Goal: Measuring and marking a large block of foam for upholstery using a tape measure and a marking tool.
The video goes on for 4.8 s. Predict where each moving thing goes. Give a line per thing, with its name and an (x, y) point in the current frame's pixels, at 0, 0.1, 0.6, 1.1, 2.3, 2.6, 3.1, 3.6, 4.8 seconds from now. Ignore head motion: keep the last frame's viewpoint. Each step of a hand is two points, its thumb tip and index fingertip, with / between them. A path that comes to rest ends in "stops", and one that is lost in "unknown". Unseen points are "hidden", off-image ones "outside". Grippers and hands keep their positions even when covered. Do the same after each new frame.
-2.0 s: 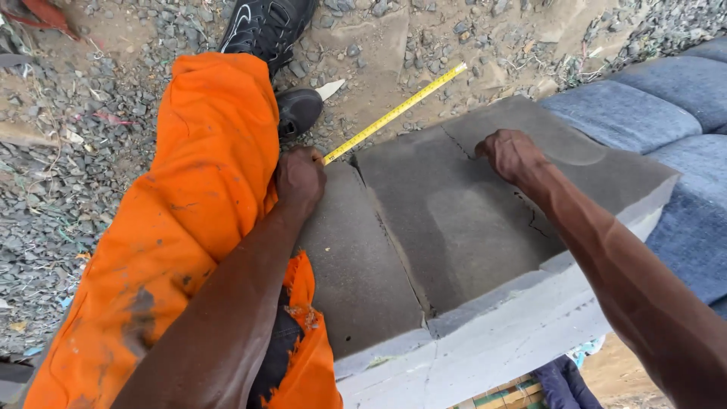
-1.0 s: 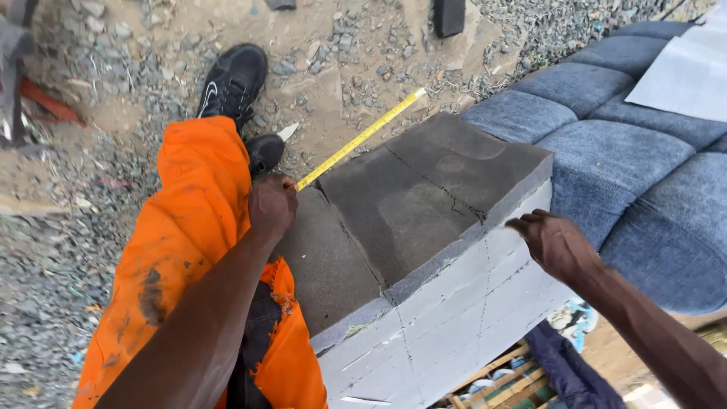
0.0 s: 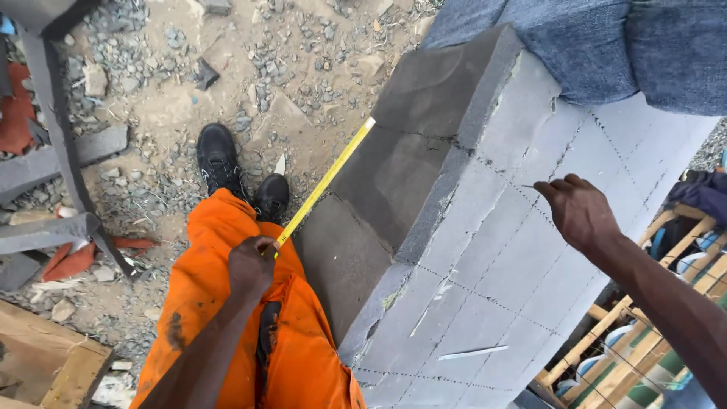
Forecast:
yellow tape measure: (318, 192) (325, 195) (326, 185) (476, 106) (511, 126) (511, 126) (522, 139) (534, 137) (544, 135)
thin metal marking tool: (527, 186) (522, 185) hidden hidden hidden (488, 140) hidden hidden (302, 201)
left hand: (276, 242)/(277, 246) (281, 243)/(281, 249) (249, 228)/(247, 226) (435, 49)/(419, 53) (506, 93)/(495, 98) (503, 90)/(493, 94) (504, 90)/(494, 92) (512, 87)/(509, 86) (521, 83)/(516, 84)
right hand: (563, 197)/(535, 181) (557, 203)/(532, 182) (413, 305)/(400, 288) (471, 203)/(442, 193) (476, 133)/(465, 132) (487, 135)/(480, 137) (348, 51)/(341, 46) (459, 298)/(460, 294) (286, 205)/(289, 196)

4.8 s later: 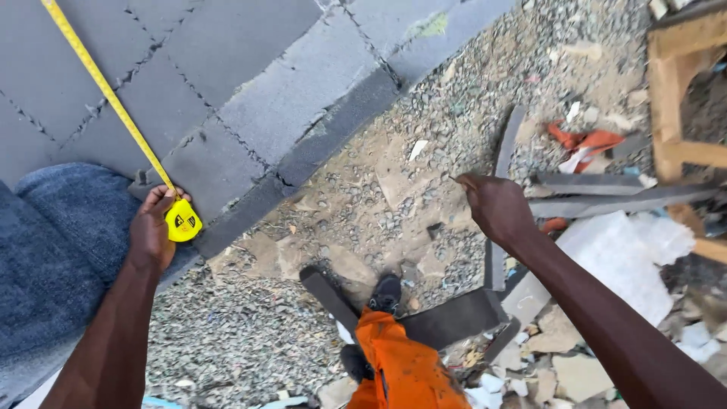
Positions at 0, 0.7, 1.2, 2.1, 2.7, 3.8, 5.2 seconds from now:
yellow tape measure: (125, 118) (142, 149) (119, 113) outside outside outside outside
thin metal marking tool: (453, 178) (404, 100) (432, 239) (485, 141) outside outside (430, 95)
left hand: (174, 190)/(178, 188) (168, 190)/(169, 189) (169, 190)/(170, 190) (276, 86)/(285, 99) (315, 61)/(324, 69) (314, 55)/(321, 60) (299, 40)/(300, 46)
right hand: (471, 189)/(461, 187) (426, 114)/(416, 101) (439, 249)/(434, 238) (493, 151)/(485, 145) outside outside (445, 112)/(436, 112)

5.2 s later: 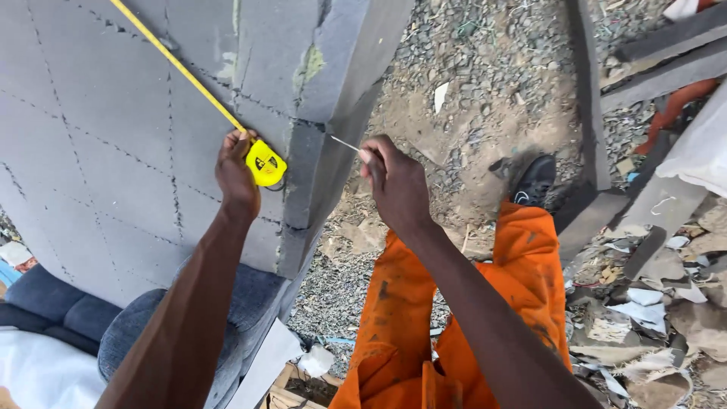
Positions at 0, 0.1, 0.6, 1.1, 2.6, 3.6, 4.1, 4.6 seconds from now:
yellow tape measure: (204, 92) (207, 93) (195, 80) outside outside outside outside outside
thin metal marking tool: (345, 144) (333, 137) (340, 129) (412, 145) (361, 101) (324, 125) (401, 152) (463, 174)
left hand: (245, 133)/(249, 135) (245, 133)/(251, 134) (246, 134)/(252, 135) outside outside outside outside (217, 70)/(227, 65)
right hand: (367, 152)/(361, 154) (354, 142)/(348, 145) (354, 140)/(352, 145) (423, 159)/(416, 150) (376, 109)/(362, 102) (335, 148)/(327, 150) unknown

